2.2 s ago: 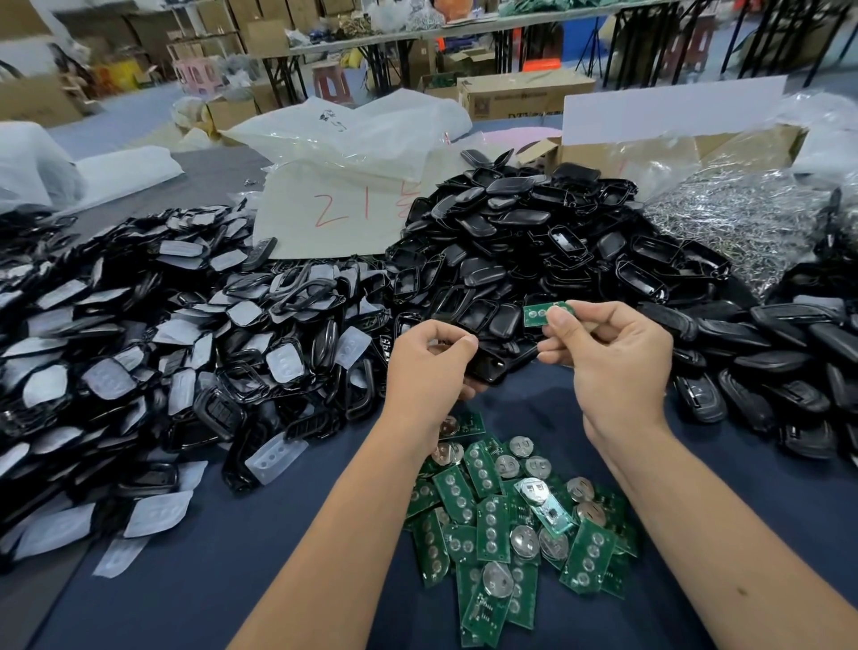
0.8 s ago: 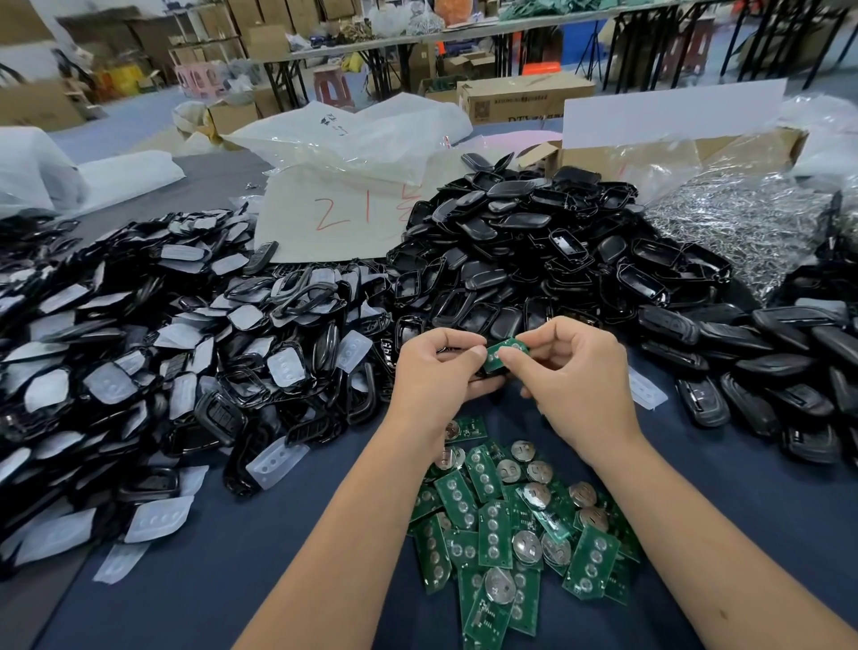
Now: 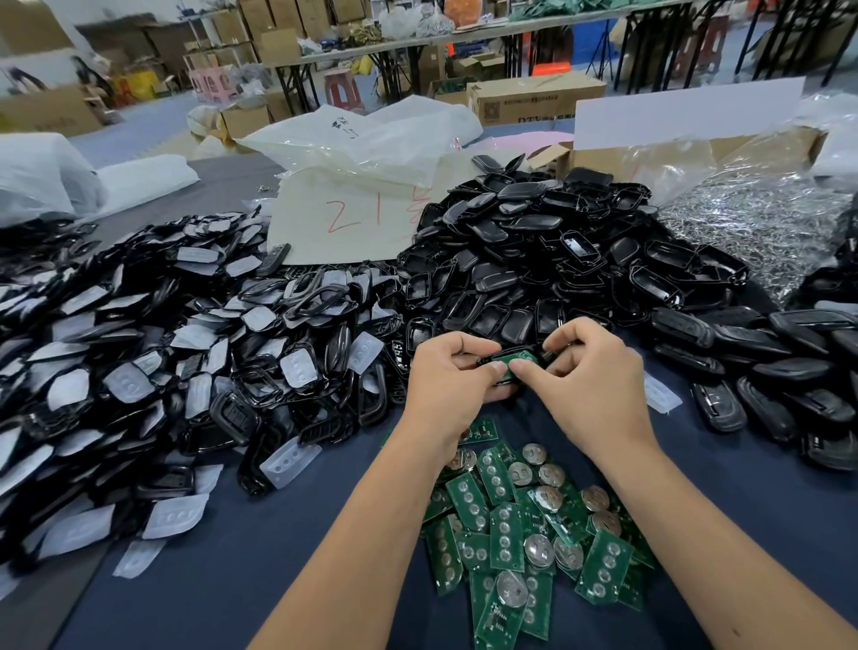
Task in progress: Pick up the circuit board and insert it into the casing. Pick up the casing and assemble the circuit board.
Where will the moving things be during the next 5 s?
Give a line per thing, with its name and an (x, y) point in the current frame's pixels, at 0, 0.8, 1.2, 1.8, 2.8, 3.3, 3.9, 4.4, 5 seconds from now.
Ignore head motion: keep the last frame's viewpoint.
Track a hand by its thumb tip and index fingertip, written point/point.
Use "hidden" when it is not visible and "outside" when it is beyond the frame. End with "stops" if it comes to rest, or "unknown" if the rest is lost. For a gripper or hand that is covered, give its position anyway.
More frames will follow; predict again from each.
green circuit board: (516, 365) (510, 381) hidden hidden (531, 385) (531, 385) (531, 385) (531, 385) (493, 337)
black key fob back casing: (507, 359) (509, 373) hidden hidden (534, 389) (534, 389) (534, 389) (534, 389) (488, 335)
black key fob cover with button pad: hidden hidden hidden (349, 270) (534, 331) (533, 338) (529, 327) (555, 337) (542, 343)
left hand: (498, 372)/(497, 355) (481, 339)/(479, 350) (354, 309)/(335, 286) (337, 319)/(313, 301) (521, 350)/(514, 360) (522, 351)/(519, 349) (519, 344)/(510, 355) (525, 363)/(487, 346) (478, 323)/(473, 327)
right hand: (509, 360)/(545, 352) (513, 374)/(531, 376) (399, 284)/(401, 288) (348, 266)/(368, 263) (555, 313)/(560, 348) (554, 337)/(544, 316) (549, 329)/(550, 309) (558, 324)/(552, 315) (558, 328)/(529, 326)

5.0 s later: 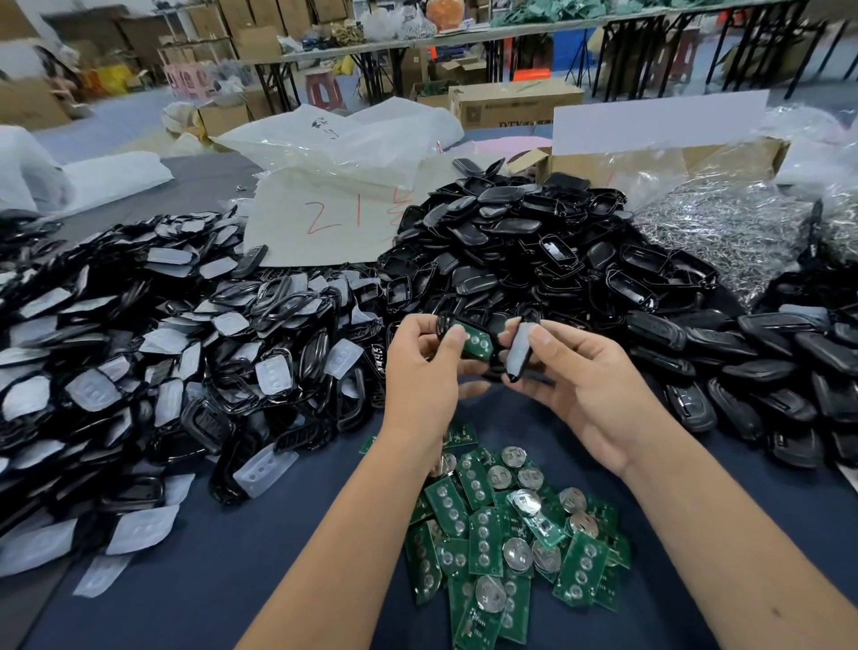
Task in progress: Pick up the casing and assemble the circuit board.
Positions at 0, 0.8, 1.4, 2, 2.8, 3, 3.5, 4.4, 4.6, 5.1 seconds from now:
black key fob back casing: (466, 339) (472, 345) (501, 358) (506, 361) (511, 360) (511, 361) (510, 368) (499, 354) stops
black key fob cover with button pad: (520, 347) (515, 349) (513, 349) (512, 354) (512, 355) (513, 355) (509, 364) (499, 349) stops
left hand: (457, 327)/(453, 331) (476, 347)/(463, 326) (504, 355)/(502, 352) (508, 371)/(513, 356) (498, 374)/(495, 360) (493, 373)/(490, 363) (493, 379)/(497, 338) (514, 378)/(500, 344) (513, 375)/(504, 349) (518, 374)/(512, 351)
right hand: (536, 332)/(508, 330) (531, 343)/(511, 329) (518, 350)/(515, 336) (514, 335)/(525, 351) (532, 353)/(515, 341) (518, 367)/(515, 345) (500, 381)/(502, 363) (521, 331)/(526, 373) (524, 337)/(530, 374) (522, 334)/(539, 379)

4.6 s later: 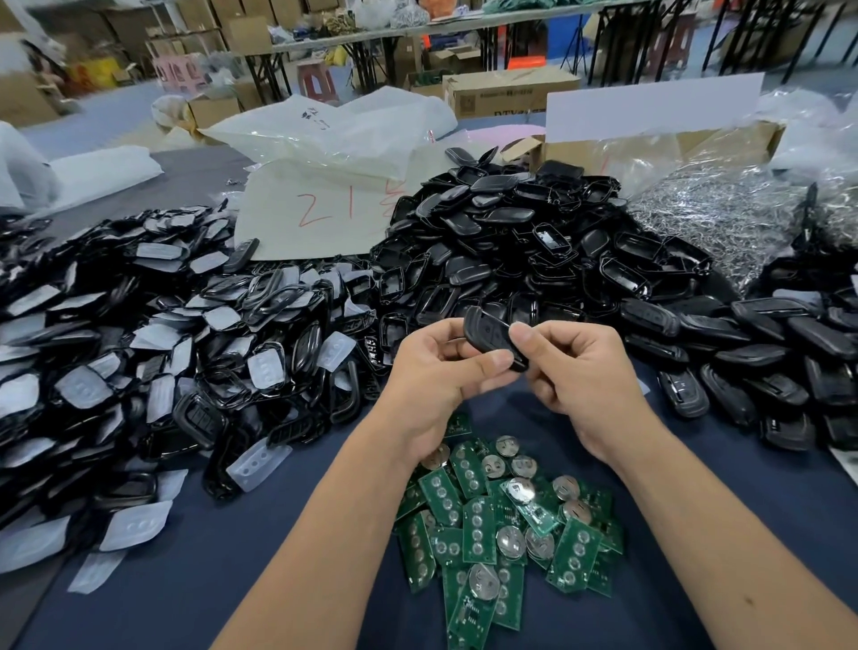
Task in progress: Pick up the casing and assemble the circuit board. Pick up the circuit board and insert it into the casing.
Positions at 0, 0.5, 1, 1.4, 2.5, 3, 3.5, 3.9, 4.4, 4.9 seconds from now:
black key fob back casing: (495, 340) (497, 341) (488, 331) (492, 334) (657, 290) hidden hidden hidden hidden hidden
black key fob cover with button pad: (495, 336) (497, 337) (488, 327) (492, 330) (658, 286) hidden hidden hidden hidden hidden
black key fob back casing: hidden hidden hidden hidden hidden hidden hidden (422, 340) (424, 333) (450, 346)
left hand: (507, 365)/(498, 339) (512, 363)/(506, 341) (481, 344)/(463, 325) (485, 343)/(466, 335) (618, 313)/(621, 319) (611, 272)/(621, 270) (473, 239)/(442, 290) (414, 305)/(404, 327) (438, 329)/(448, 332) (473, 346)/(471, 348)
right hand: (517, 326)/(524, 363) (515, 322)/(533, 368) (509, 335)/(513, 341) (513, 329)/(511, 336) (683, 265)/(687, 243) (701, 266)/(698, 258) (442, 447)/(451, 388) (429, 416)/(450, 406) (514, 323)/(528, 343) (516, 320)/(534, 330)

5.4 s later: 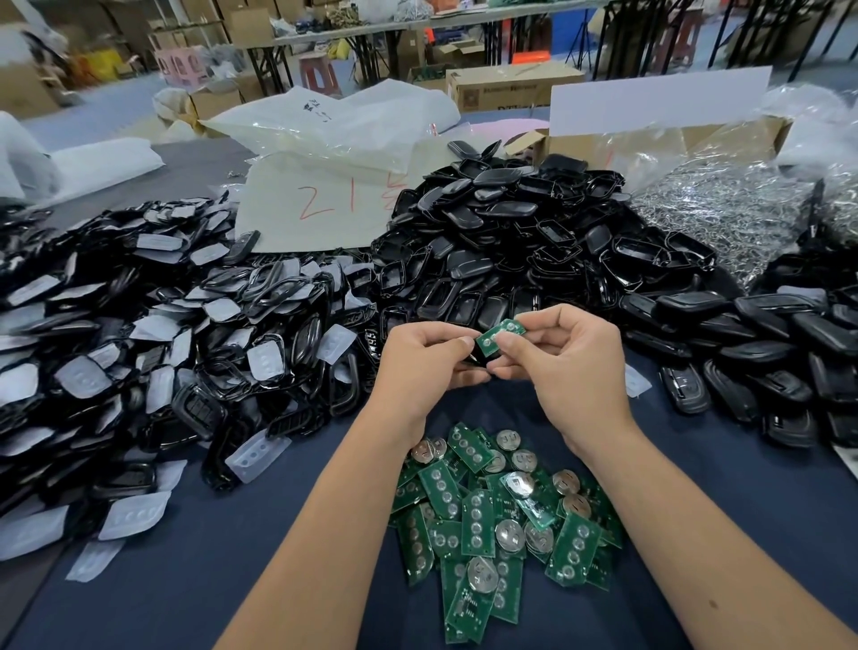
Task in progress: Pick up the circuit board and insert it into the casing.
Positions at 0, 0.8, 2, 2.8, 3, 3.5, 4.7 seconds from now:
green circuit board: (500, 338) (497, 342) (495, 344) (491, 343) (492, 345) (487, 346) (140, 332)
black key fob back casing: (476, 352) (488, 352) (487, 354) (489, 351) (487, 351) (486, 341) (124, 330)
left hand: (466, 343)/(481, 340) (473, 342)/(479, 340) (469, 336)/(475, 337) (475, 348)/(474, 339) (474, 349)/(475, 340) (473, 349)/(479, 337) (135, 329)/(110, 317)
right hand: (499, 337)/(514, 327) (497, 341)/(514, 339) (493, 352)/(510, 339) (494, 343)/(509, 344) (492, 344)/(516, 339) (498, 343)/(508, 331) (244, 317)/(253, 316)

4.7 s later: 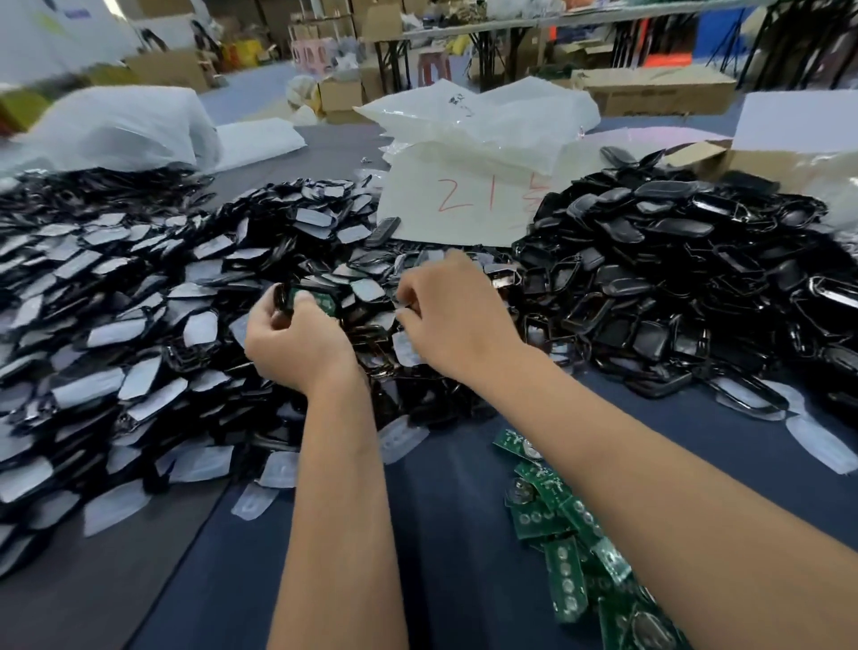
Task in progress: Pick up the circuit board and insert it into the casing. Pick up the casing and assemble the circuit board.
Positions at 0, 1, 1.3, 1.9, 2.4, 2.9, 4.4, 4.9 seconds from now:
green circuit board: (315, 302) (620, 353) (660, 412) (660, 412) (660, 412) (660, 412) (654, 428) (676, 451)
black key fob back casing: (307, 299) (624, 355) (671, 422) (671, 422) (671, 422) (671, 422) (663, 432) (689, 454)
black key fob cover with button pad: hidden (677, 312) (697, 370) (690, 361) (690, 360) (687, 346) (714, 344) (739, 338)
left hand: (303, 298)/(286, 283) (596, 325)/(609, 308) (633, 347)/(645, 343) (669, 365)/(669, 362) (672, 373)/(672, 375) (672, 357)/(683, 357) (660, 412)/(636, 394) (679, 439)/(674, 436)
right hand: (400, 303)/(405, 302) (696, 318)/(716, 360) (718, 370)/(732, 406) (703, 349)/(683, 363) (723, 362)/(703, 331) (722, 358)/(710, 328) (734, 341)/(720, 327) (772, 336)/(739, 318)

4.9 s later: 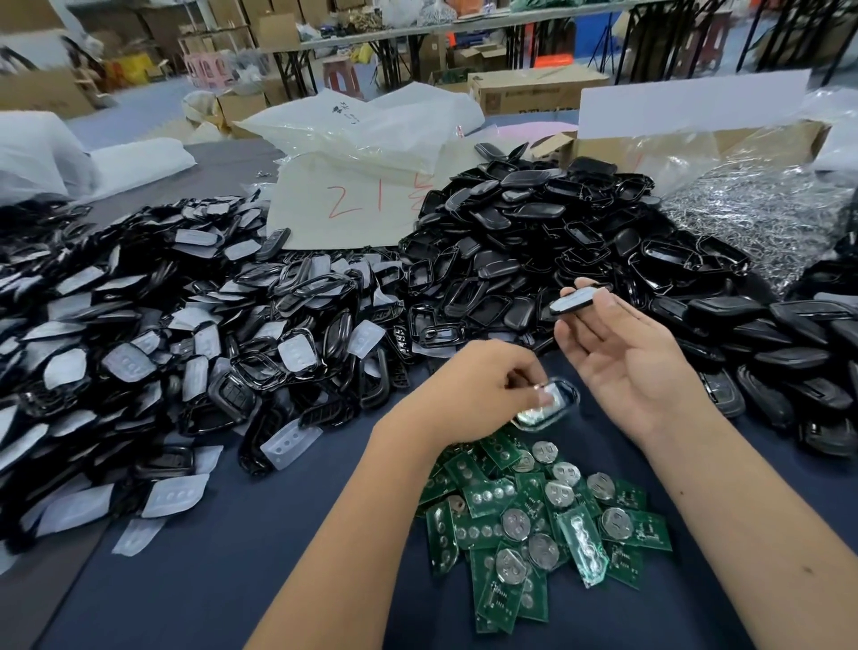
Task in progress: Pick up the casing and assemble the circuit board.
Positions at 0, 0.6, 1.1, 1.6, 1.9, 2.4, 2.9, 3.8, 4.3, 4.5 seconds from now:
green circuit board: (543, 406) (493, 335) (495, 333) hidden hidden hidden hidden hidden hidden hidden
black key fob back casing: (547, 406) (494, 336) (495, 334) (524, 340) (528, 338) (528, 341) (533, 342) (533, 344) stops
black key fob cover with button pad: (576, 300) (531, 331) (531, 333) (535, 329) (536, 328) (536, 330) (534, 335) (534, 339) (527, 347) (528, 344)
left hand: (544, 395)/(539, 393) (490, 324)/(491, 339) (495, 328)/(494, 340) (524, 341)/(525, 336) (532, 355)/(533, 334) (528, 360)/(526, 358) (520, 358)/(527, 339) (508, 359)/(507, 345) (517, 364)/(520, 327) (516, 365)/(512, 329)
right hand: (597, 294)/(576, 283) (547, 323)/(523, 313) (545, 324)/(525, 316) (533, 329)/(537, 315) (532, 329)/(542, 314) (520, 326)/(546, 327) (543, 332)/(535, 315) (534, 351)/(534, 327) (522, 365)/(528, 345) (520, 360)/(524, 339)

